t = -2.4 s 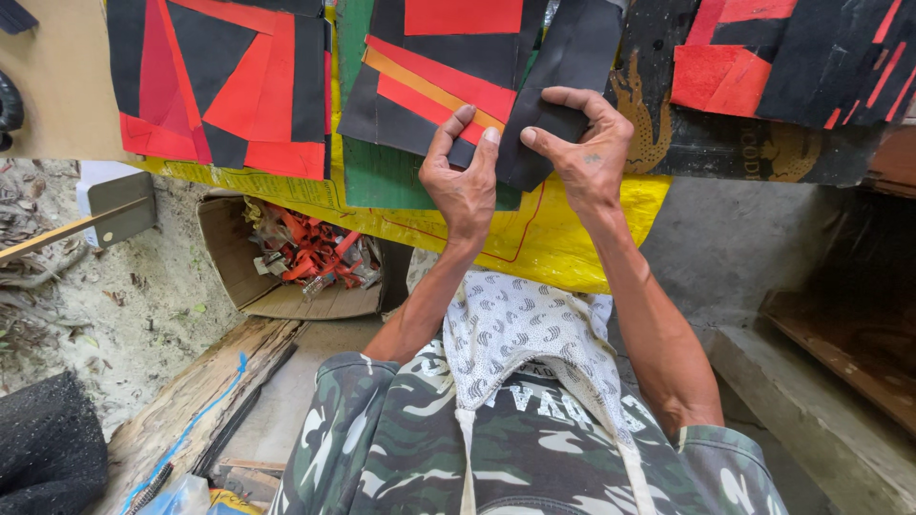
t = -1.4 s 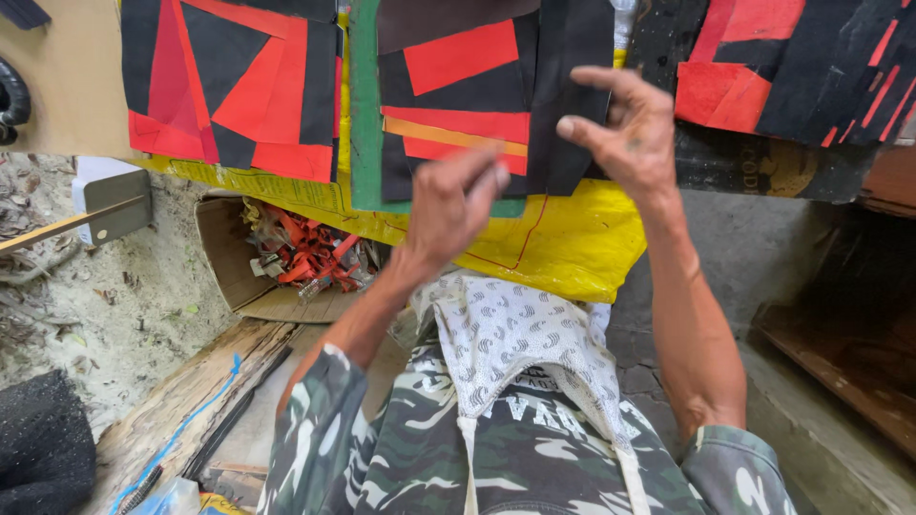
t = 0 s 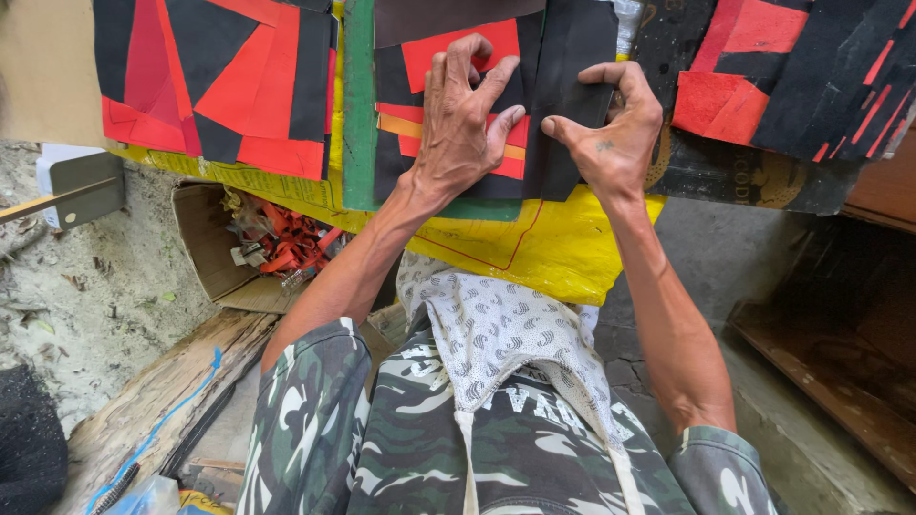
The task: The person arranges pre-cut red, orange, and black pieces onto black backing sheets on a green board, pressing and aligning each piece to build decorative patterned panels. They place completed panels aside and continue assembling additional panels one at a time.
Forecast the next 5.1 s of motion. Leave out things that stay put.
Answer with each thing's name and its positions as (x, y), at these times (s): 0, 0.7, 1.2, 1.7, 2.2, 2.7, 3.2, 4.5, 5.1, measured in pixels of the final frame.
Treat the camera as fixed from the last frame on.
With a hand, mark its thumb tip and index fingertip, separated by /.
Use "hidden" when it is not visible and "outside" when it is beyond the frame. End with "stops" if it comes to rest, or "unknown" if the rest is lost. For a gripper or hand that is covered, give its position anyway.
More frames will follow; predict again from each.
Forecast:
left hand: (516, 117)/(512, 59) (516, 117)/(513, 61) (522, 116)/(512, 59) (519, 113)/(509, 58) (525, 116)/(512, 57) (528, 107)/(513, 57) (519, 91)/(512, 60) (523, 86)/(512, 54) (526, 87)/(513, 56)
right hand: (544, 123)/(585, 83) (542, 128)/(587, 89) (545, 118)/(572, 74) (544, 122)/(576, 83) (542, 122)/(573, 81) (548, 95)/(574, 37) (549, 90)/(579, 40) (546, 81)/(573, 22) (547, 71)/(569, 21)

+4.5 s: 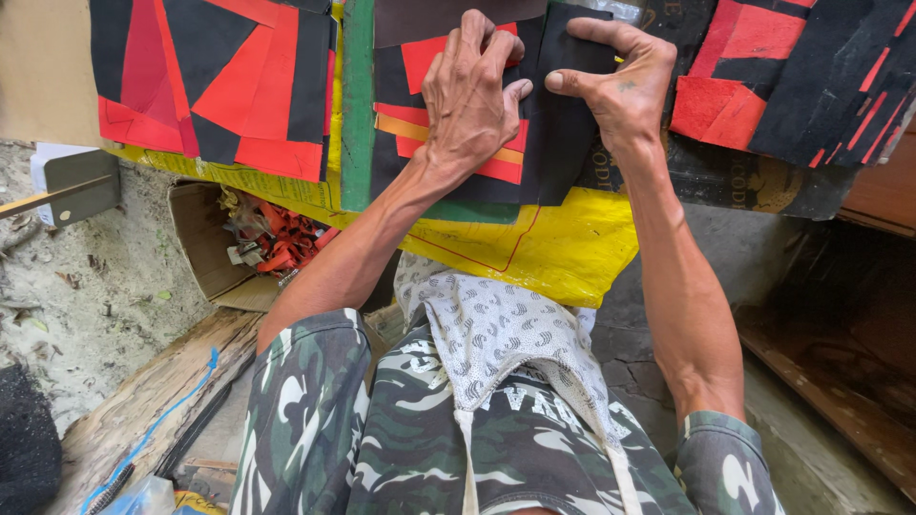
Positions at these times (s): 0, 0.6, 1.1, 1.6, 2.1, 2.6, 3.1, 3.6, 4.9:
long black strip piece: (568, 102) (568, 103) (573, 100) (575, 109) (567, 117) (559, 120) (556, 121) (559, 126) (565, 121)
right hand: (545, 84)/(572, 25) (546, 74)/(568, 24) (552, 72)/(581, 24) (557, 84)/(586, 31) (546, 89)/(574, 36) (539, 100)/(567, 33) (534, 104)/(567, 37) (536, 104)/(557, 41) (554, 76)/(579, 34)

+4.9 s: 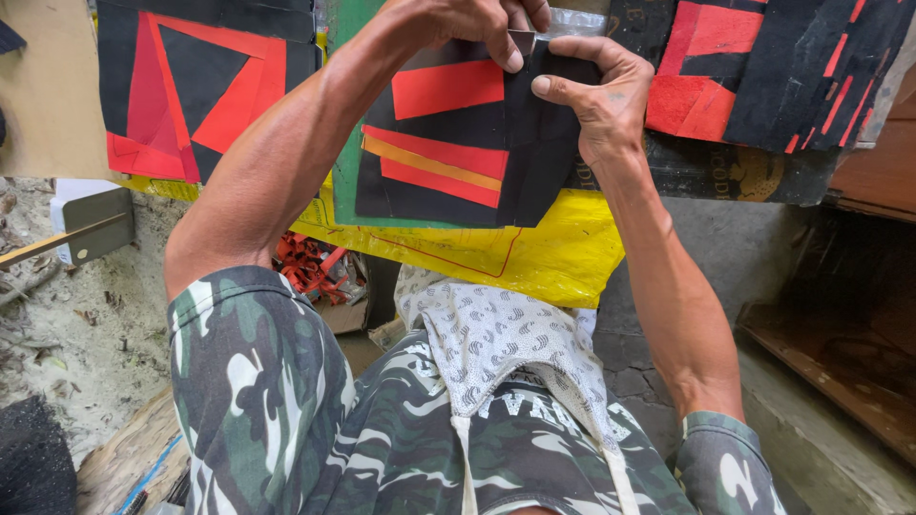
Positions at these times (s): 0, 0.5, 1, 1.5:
right hand: (535, 87)/(556, 46) (536, 81)/(566, 32) (543, 69)/(567, 42) (546, 68)/(564, 39)

